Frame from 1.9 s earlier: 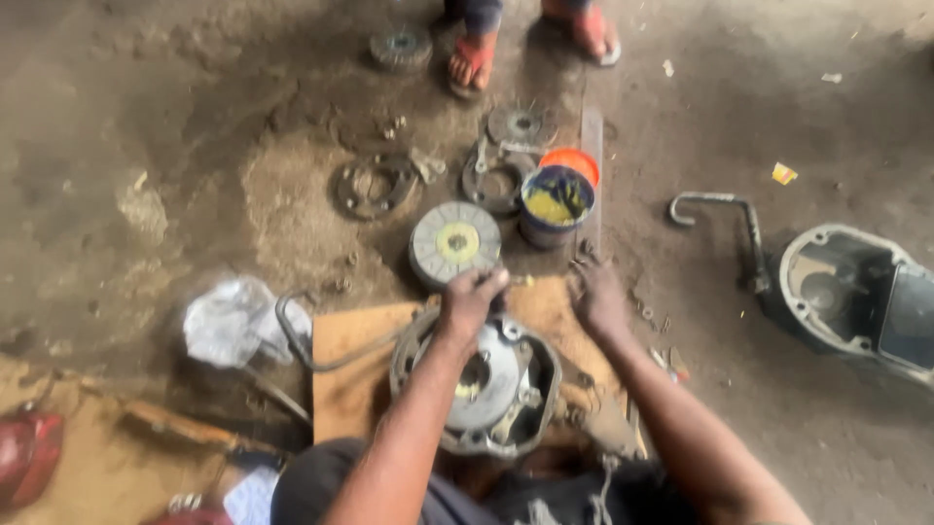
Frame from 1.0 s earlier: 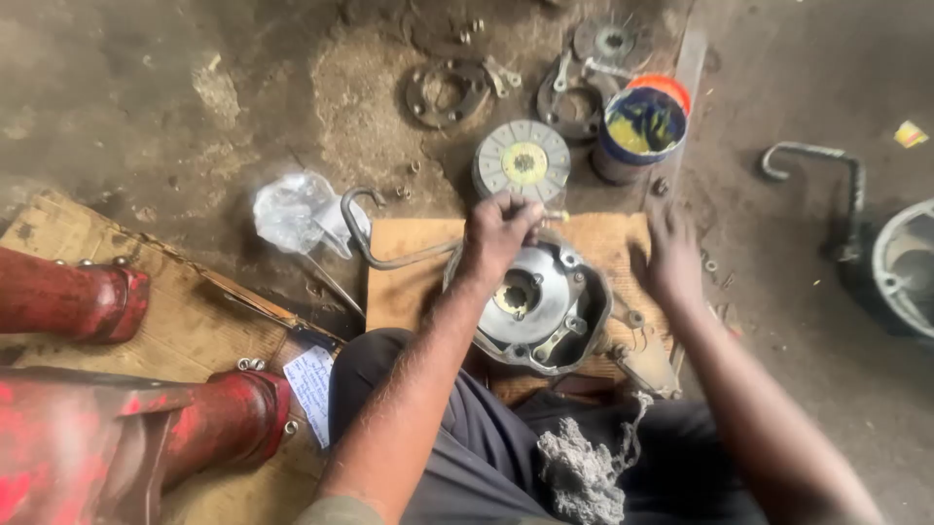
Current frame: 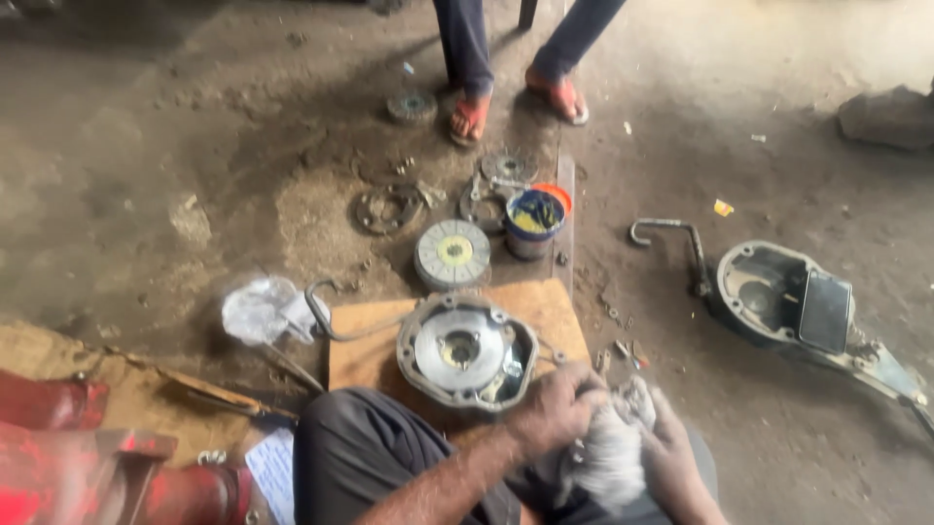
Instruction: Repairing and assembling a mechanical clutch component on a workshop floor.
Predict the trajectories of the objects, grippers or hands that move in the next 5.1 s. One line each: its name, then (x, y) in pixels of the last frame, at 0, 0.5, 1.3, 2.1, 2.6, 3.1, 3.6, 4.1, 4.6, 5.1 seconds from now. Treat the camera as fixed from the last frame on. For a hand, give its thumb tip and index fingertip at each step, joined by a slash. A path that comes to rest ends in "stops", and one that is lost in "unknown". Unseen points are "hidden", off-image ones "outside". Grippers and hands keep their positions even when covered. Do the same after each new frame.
grey cotton rag: (613, 449) (618, 445) (588, 408) (572, 387) (585, 397) (600, 420) (563, 481) (546, 475) stops
small metal pin: (597, 371) (638, 393) (573, 367) hidden hidden hidden hidden (523, 328) (487, 308) (498, 309)
left hand: (599, 395)/(598, 393) (640, 407)/(638, 378) (571, 375)/(578, 385) (560, 389)/(568, 395) (587, 422)/(587, 425) (596, 430)/(597, 388) (528, 372)/(557, 349) (508, 334)/(526, 320) (477, 312)/(495, 305) (468, 296)/(471, 297)
right hand: (623, 421)/(628, 393) (630, 423)/(628, 392) (592, 390)/(596, 368) (571, 381)/(568, 367) (589, 386)/(585, 372) (609, 421)/(600, 400) (579, 468)/(564, 457) (570, 411)/(575, 375) (572, 294)/(569, 266) (593, 239)/(576, 222)

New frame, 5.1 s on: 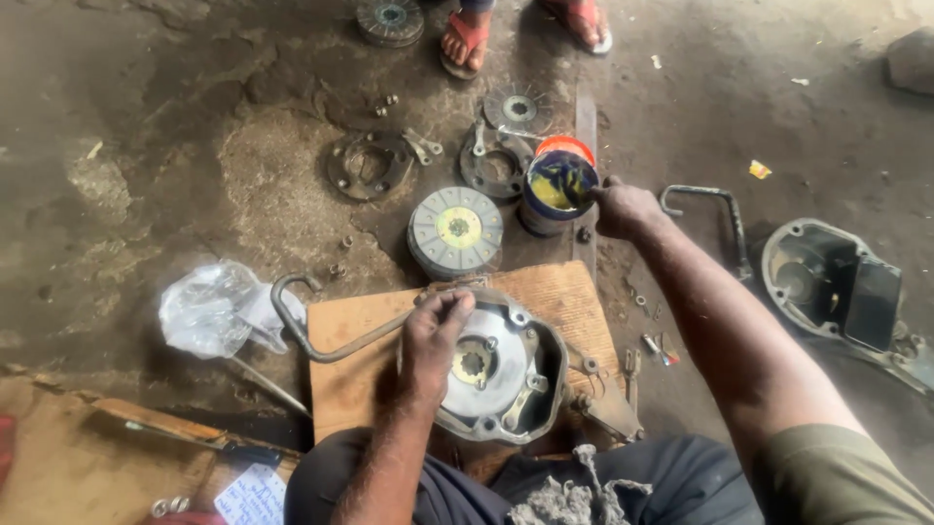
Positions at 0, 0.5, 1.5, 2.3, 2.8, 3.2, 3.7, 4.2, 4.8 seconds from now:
grey cotton rag: (569, 505) (569, 505) (569, 505) (569, 505) outside outside outside outside outside
small metal pin: (510, 326) (524, 326) (545, 344) (523, 345) (526, 348) (552, 389) (549, 386) (550, 382) (566, 402)
left hand: (467, 301)/(470, 300) (506, 325)/(509, 316) (528, 356)/(534, 343) (512, 348)/(507, 349) (507, 346)/(508, 347) (538, 386)/(541, 373) (537, 389)/(543, 373) (535, 381)/(537, 366) (547, 402)/(549, 386)
right hand: (607, 214)/(585, 191) (549, 336)/(538, 312) (580, 335)/(567, 333) (583, 377)/(577, 350) outside outside outside/(569, 522) outside (605, 444)/(603, 420)

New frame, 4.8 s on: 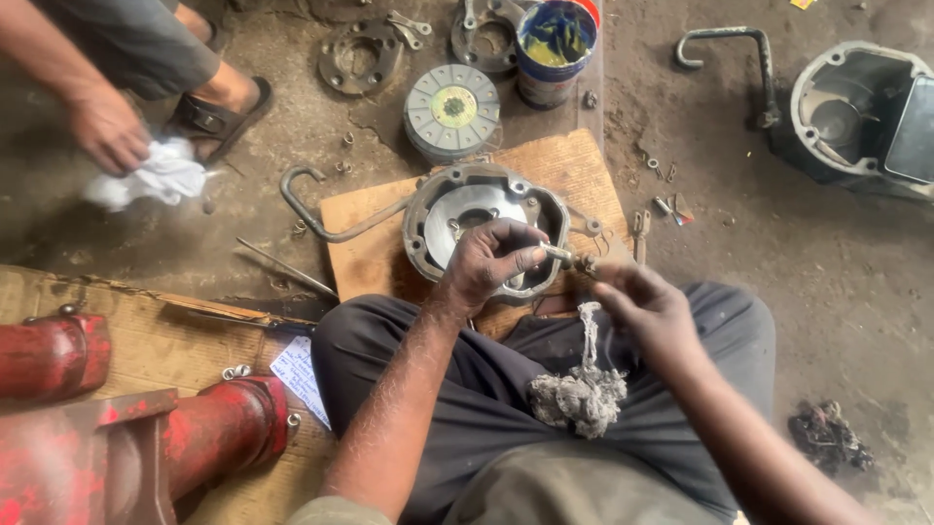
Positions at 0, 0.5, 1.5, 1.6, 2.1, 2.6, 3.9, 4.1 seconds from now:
small metal pin: (558, 254) (557, 261) (561, 275) (560, 276) (562, 278) (588, 235) (615, 225) (618, 230)
left hand: (538, 254)/(542, 242) (543, 262)/(546, 252) (545, 280)/(552, 265) (544, 281)/(551, 266) (544, 281)/(552, 265) (572, 242)/(581, 234) (525, 262)/(537, 244) (519, 263)/(532, 244)
right hand: (602, 296)/(603, 278) (580, 281)/(575, 263) (578, 289)/(582, 273) (581, 289)/(580, 275) (591, 292)/(596, 276) (598, 247)/(605, 224) (629, 219)/(622, 208) (636, 220)/(627, 214)

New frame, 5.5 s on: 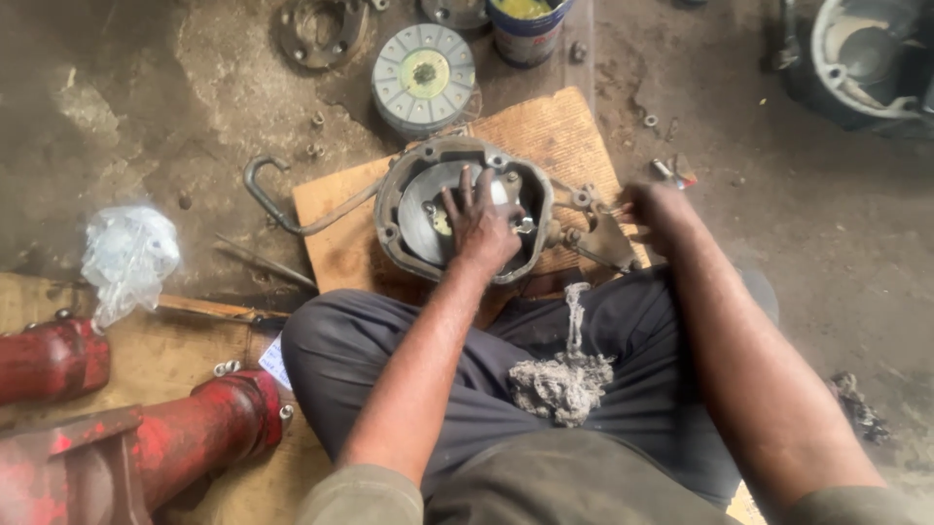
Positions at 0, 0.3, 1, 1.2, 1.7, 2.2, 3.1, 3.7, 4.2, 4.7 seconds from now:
small metal pin: (619, 213) (605, 210) (574, 203) (533, 218) (622, 175) (631, 147) (649, 155) (596, 181) (597, 182) (642, 162)
left hand: (502, 237)/(518, 225) (502, 238)/(519, 224) (507, 242)/(522, 221) (514, 240)/(525, 218) (505, 231)/(518, 222) (589, 228)/(581, 231) (626, 221)/(616, 215) (611, 220)/(614, 219) (618, 218)/(623, 220) (621, 215)/(631, 219)
right hand: (627, 195)/(624, 201) (621, 198)/(618, 202) (587, 209)/(587, 193) (544, 223)/(536, 207) (640, 179)/(636, 173) (647, 145)/(646, 137) (662, 153)/(661, 146) (604, 184)/(607, 166) (602, 189)/(602, 170) (654, 163)/(658, 150)

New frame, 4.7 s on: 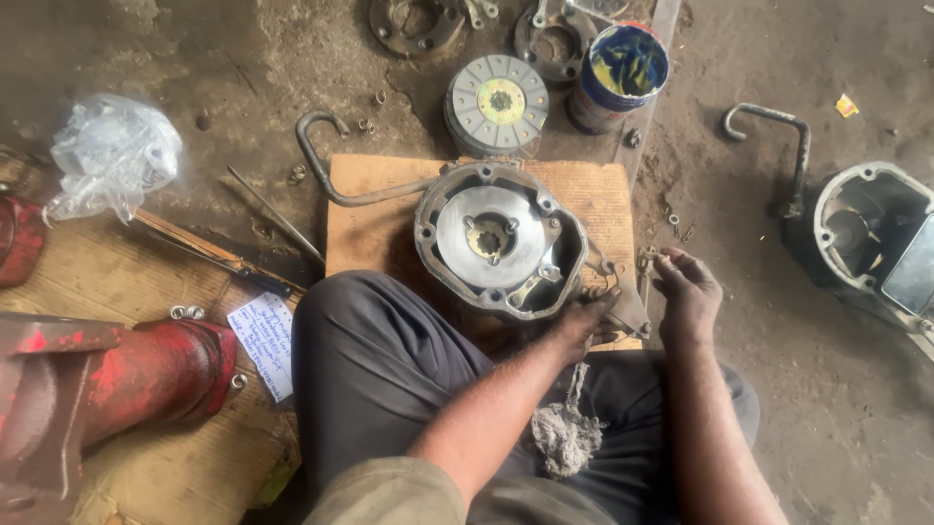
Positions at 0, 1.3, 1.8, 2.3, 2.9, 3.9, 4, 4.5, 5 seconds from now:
grey cotton rag: (566, 436) (566, 436) (566, 436) (566, 436) (566, 436) (592, 478) (597, 473) (587, 448) (589, 444)
small metal pin: (652, 255) hidden hidden hidden (694, 286) (779, 227) (766, 208) (627, 186) (620, 197)
left hand: (617, 293)/(618, 299) (320, 309)/(291, 303) unknown

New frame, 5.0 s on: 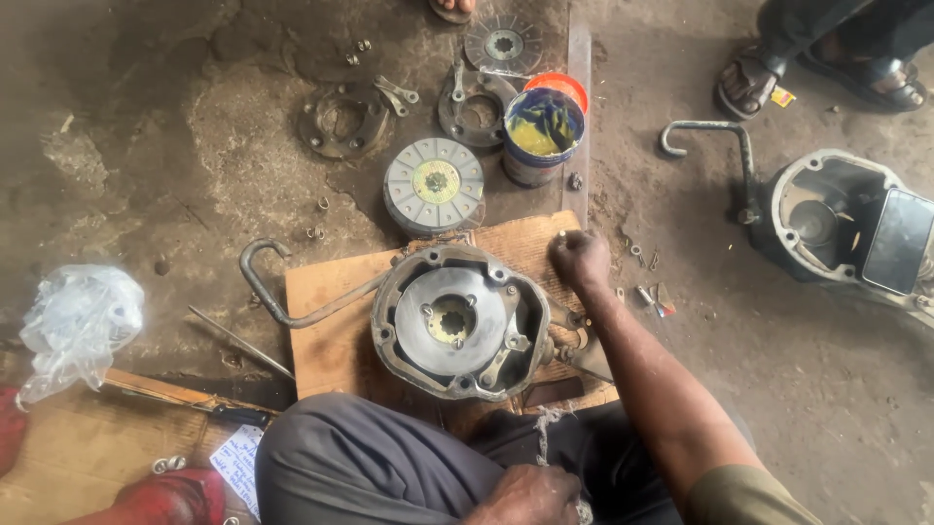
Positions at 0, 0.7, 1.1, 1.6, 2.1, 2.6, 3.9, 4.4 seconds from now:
grey cotton rag: (578, 509) (520, 449) (519, 380) (551, 429) outside (620, 514) (372, 291) (541, 449)
small metal pin: (563, 235) (566, 282) stops
left hand: (568, 505)/(566, 500) (503, 407)/(515, 409) (510, 368)/(522, 357) (544, 381)/(586, 411) outside (547, 472)/(622, 462) (382, 326)/(367, 283) (533, 421)/(545, 418)
right hand: (556, 239)/(558, 243) (571, 344)/(577, 313) outside/(519, 516) outside/(539, 498) (663, 487)/(599, 442) outside/(617, 501) (480, 348)/(467, 291) outside

